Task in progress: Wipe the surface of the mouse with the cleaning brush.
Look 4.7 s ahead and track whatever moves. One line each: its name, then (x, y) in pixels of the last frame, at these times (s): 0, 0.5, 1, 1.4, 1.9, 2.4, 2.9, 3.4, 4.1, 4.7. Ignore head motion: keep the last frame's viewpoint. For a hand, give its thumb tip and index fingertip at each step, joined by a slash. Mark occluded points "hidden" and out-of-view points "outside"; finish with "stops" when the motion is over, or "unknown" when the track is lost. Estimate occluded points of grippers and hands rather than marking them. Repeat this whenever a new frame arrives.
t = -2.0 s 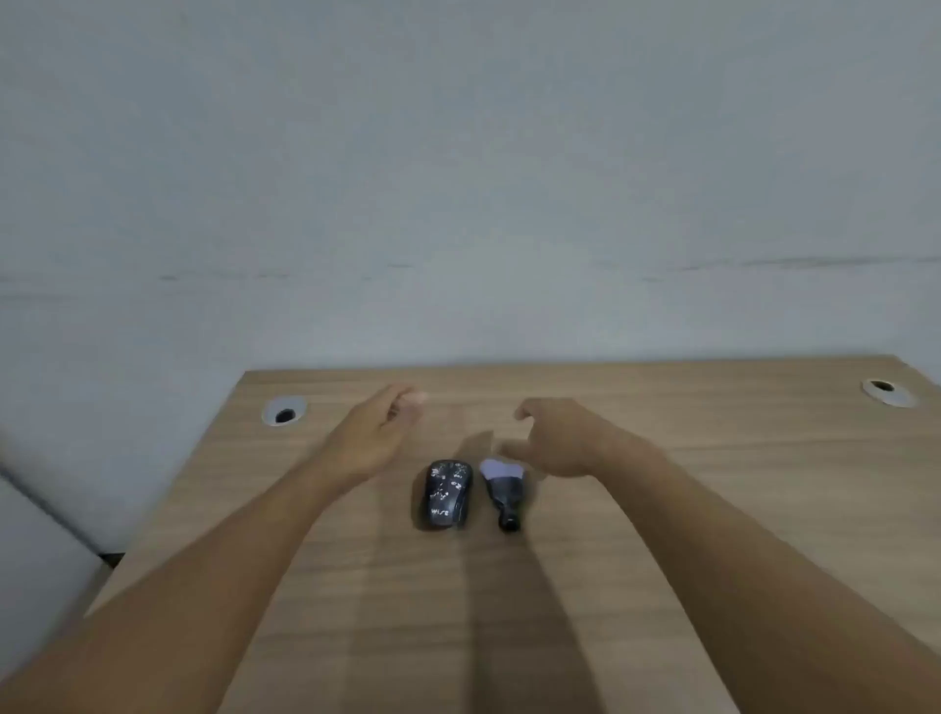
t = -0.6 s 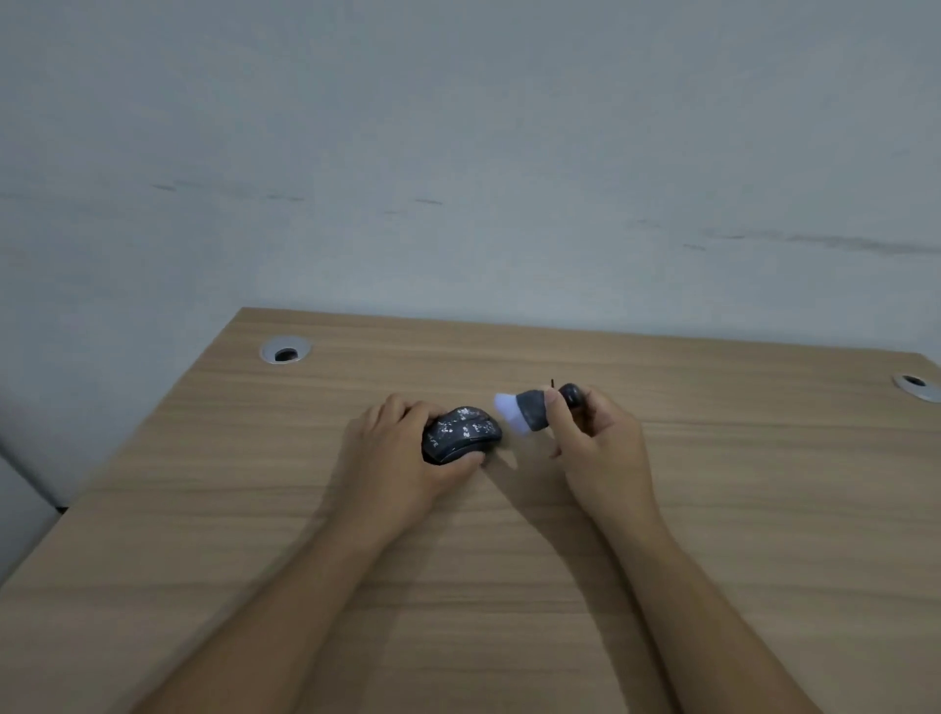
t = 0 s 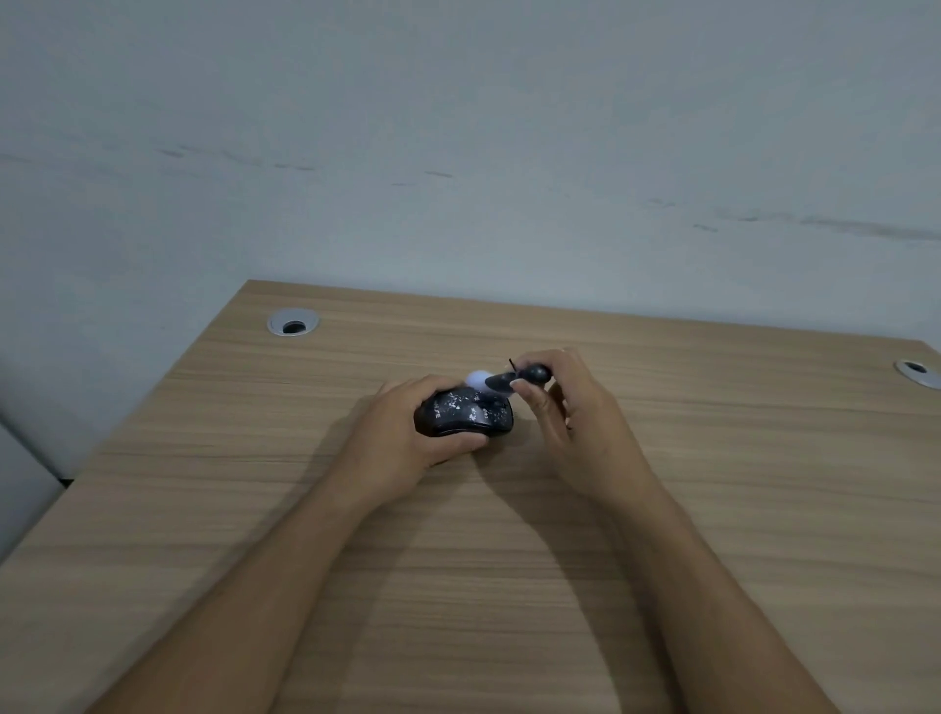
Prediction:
black cleaning brush with lavender bristles: (507, 380) (530, 385) (525, 375) (532, 387) (527, 388) (538, 375) (533, 388) (537, 378) (518, 390) (527, 382)
right hand: (524, 385)/(521, 371) (545, 378)/(545, 372) (545, 363)/(545, 372) (543, 373)/(546, 384) (546, 369)/(552, 396) (555, 362)/(558, 386) (548, 376)/(553, 395) (554, 368)/(558, 390) (534, 378)/(537, 395) (536, 368)/(540, 387)

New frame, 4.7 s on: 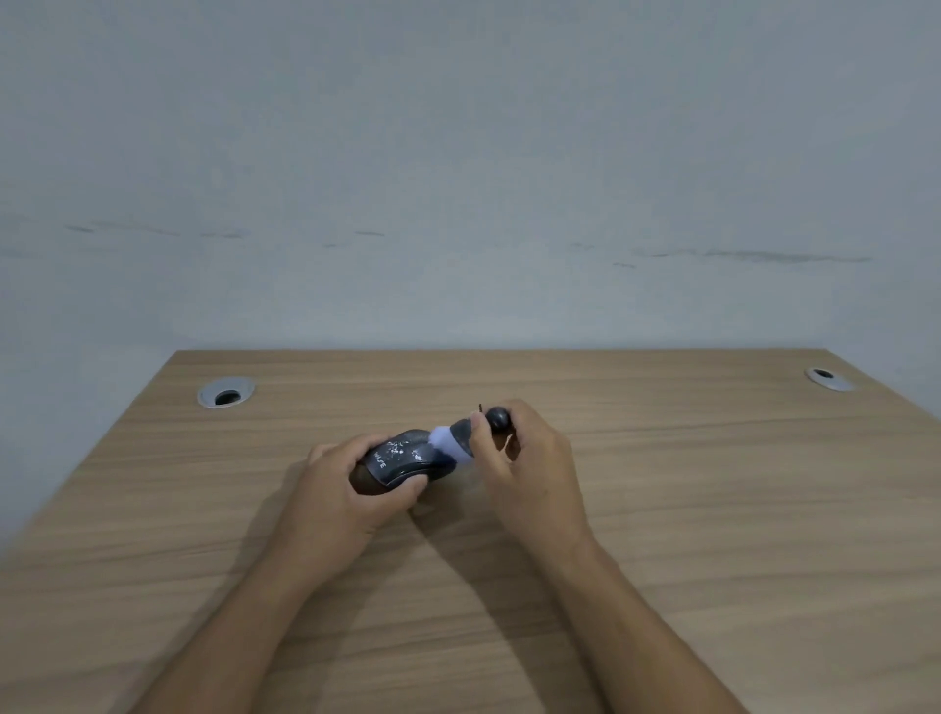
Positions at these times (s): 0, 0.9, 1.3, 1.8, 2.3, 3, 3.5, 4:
black computer mouse: (404, 461) (400, 453) (399, 451) (399, 457) (402, 477) (413, 459) (419, 449) (397, 420)
black cleaning brush with lavender bristles: (469, 433) (456, 431) (452, 428) (472, 443) (429, 455) (466, 419) (490, 411) (486, 403)
left hand: (421, 482)/(412, 441) (408, 490)/(406, 425) (414, 478)/(395, 425) (416, 480)/(401, 440) (423, 502)/(410, 445) (408, 502)/(412, 419) (427, 489)/(413, 412) (399, 428)/(404, 427)
right hand: (477, 418)/(483, 436) (475, 425)/(472, 413) (478, 426)/(476, 416) (481, 423)/(490, 431) (443, 441)/(455, 443) (476, 399)/(488, 427) (502, 390)/(505, 421) (503, 381)/(501, 418)

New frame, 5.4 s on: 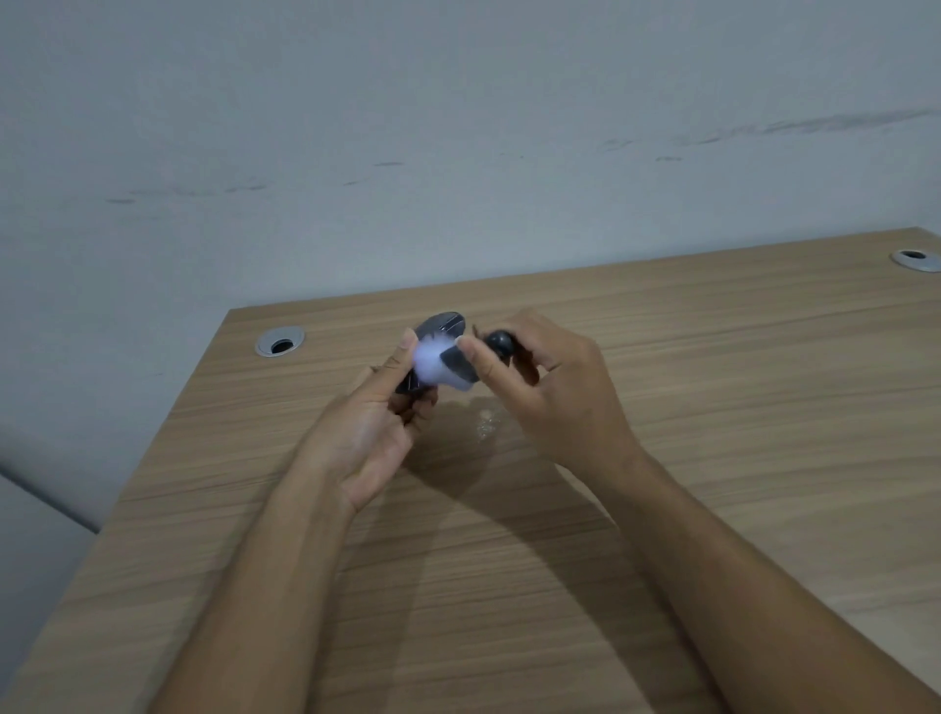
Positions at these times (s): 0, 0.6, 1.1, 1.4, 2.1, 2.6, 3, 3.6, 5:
black computer mouse: (432, 345) (440, 363) (438, 382) (449, 374) (453, 368) (452, 371) (456, 379) (448, 377) (444, 360)
black cleaning brush with lavender bristles: (463, 358) (500, 328) (478, 353) (500, 339) (507, 337) (511, 340) (511, 346) (496, 355) (510, 330)
left hand: (414, 338)/(432, 352) (459, 385)/(435, 344) (450, 404)/(449, 372) (452, 400)/(452, 354) (464, 387)/(457, 348) (463, 392)/(451, 355) (426, 399)/(456, 367) (437, 397)/(436, 334) (451, 358)/(441, 360)
right hand: (478, 345)/(488, 359) (515, 311)/(519, 332) (496, 325)/(501, 354) (514, 313)/(520, 339) (520, 314)/(521, 343) (523, 310)/(529, 353) (522, 313)/(530, 354) (512, 318)/(510, 353) (530, 303)/(528, 337)

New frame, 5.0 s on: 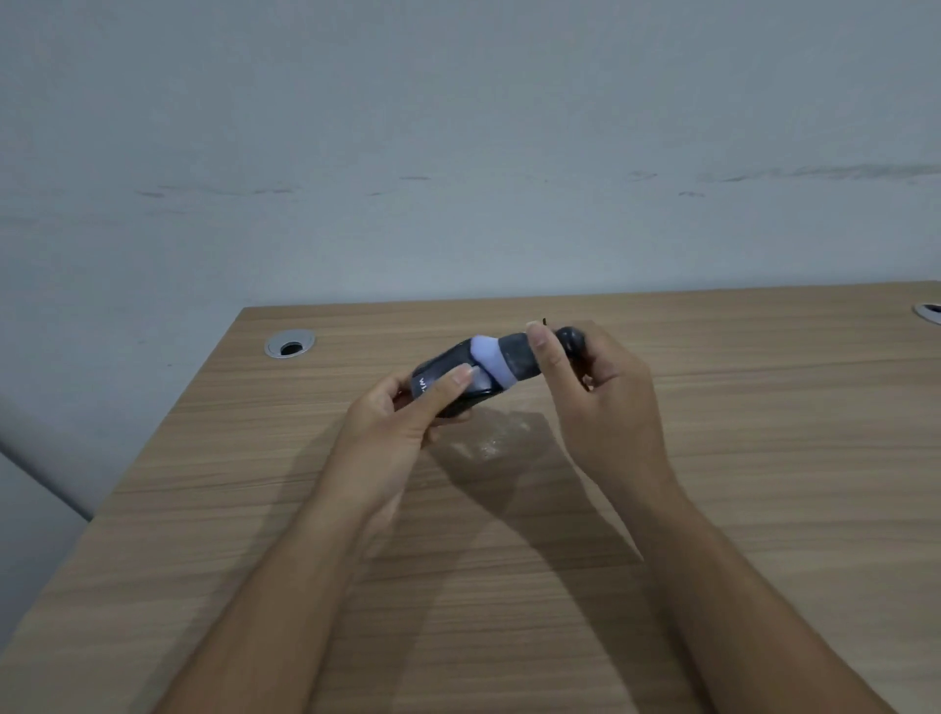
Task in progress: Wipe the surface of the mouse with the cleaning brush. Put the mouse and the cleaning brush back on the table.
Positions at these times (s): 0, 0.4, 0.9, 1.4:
black cleaning brush with lavender bristles: (523, 353) (518, 349) (493, 358) (499, 361)
left hand: (461, 376)/(450, 376) (440, 367)/(459, 382) stops
right hand: (545, 328)/(541, 361) (539, 331)/(529, 351) (512, 354)/(505, 355) (515, 350)/(511, 357)

